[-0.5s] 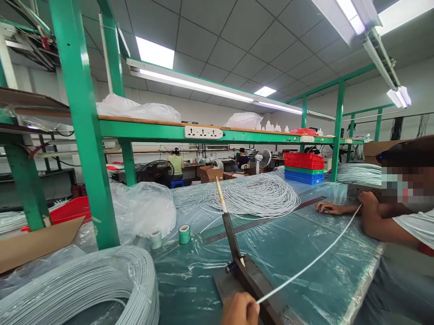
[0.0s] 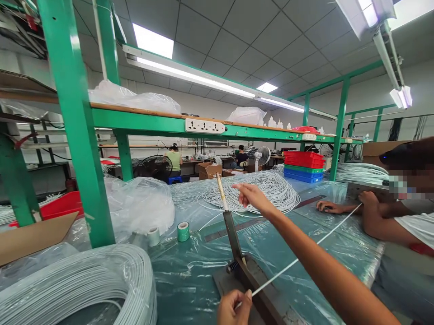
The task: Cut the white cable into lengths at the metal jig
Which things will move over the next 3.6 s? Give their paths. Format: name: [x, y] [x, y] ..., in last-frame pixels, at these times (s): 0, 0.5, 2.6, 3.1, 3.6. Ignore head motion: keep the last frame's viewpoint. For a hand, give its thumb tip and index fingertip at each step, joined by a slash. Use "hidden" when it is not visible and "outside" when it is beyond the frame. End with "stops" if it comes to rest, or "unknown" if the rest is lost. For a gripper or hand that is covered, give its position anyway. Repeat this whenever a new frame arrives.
white cable: [281, 272] hidden [241, 280] [221, 268] [195, 252]
cutter lever with wooden handle: [227, 215] [228, 214] [244, 216] [227, 215] [229, 214]
right hand: [237, 189]/[233, 194] [224, 177]/[218, 194] [260, 169]/[241, 184] [216, 181]/[215, 186] outside/[222, 323]

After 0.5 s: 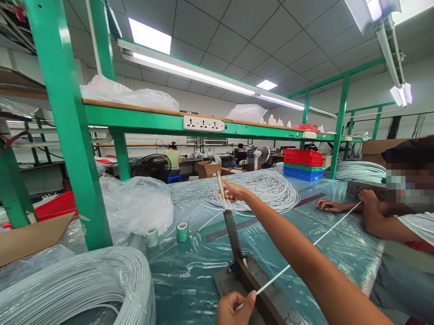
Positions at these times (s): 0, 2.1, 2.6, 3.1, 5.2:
white cable: hidden [242, 283] [222, 272] [195, 257] [277, 257]
cutter lever with wooden handle: [228, 214] [245, 217] [228, 215] stops
right hand: [224, 176]/[218, 194] [262, 168]/[242, 184] [216, 181]/[215, 186] outside [297, 220]/[295, 228]

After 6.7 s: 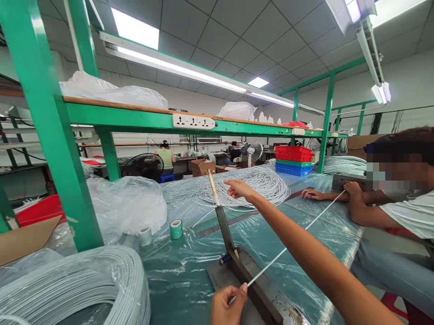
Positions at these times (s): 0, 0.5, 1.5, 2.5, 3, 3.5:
white cable: [273, 261] [264, 267] [283, 256] [226, 269] hidden hidden
cutter lever with wooden handle: [220, 210] [219, 209] [278, 267] [262, 243] [221, 208] [219, 211]
left hand: [247, 281]/[244, 306] [245, 283]/[243, 304] [249, 285]/[246, 302] [226, 278]/[232, 289] unknown
right hand: [225, 180]/[223, 184] [215, 172]/[209, 190] [335, 319]/[300, 291] [315, 215]/[280, 237] [217, 164]/[210, 175] [218, 213]/[215, 221]

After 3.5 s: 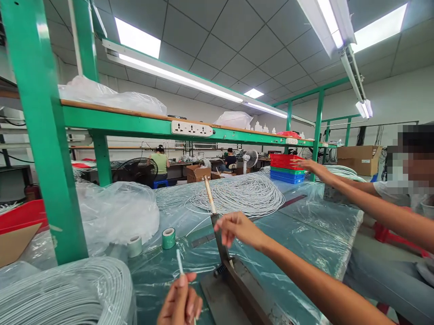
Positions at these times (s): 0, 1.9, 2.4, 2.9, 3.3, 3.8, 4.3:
white cable: hidden [243, 228] [264, 261] [266, 274] [274, 273] [263, 277] [264, 275]
right hand: [216, 222]/[211, 229] [316, 207]/[318, 215] [238, 277]/[225, 283] outside outside [215, 181]/[213, 191] [217, 178]/[210, 192]

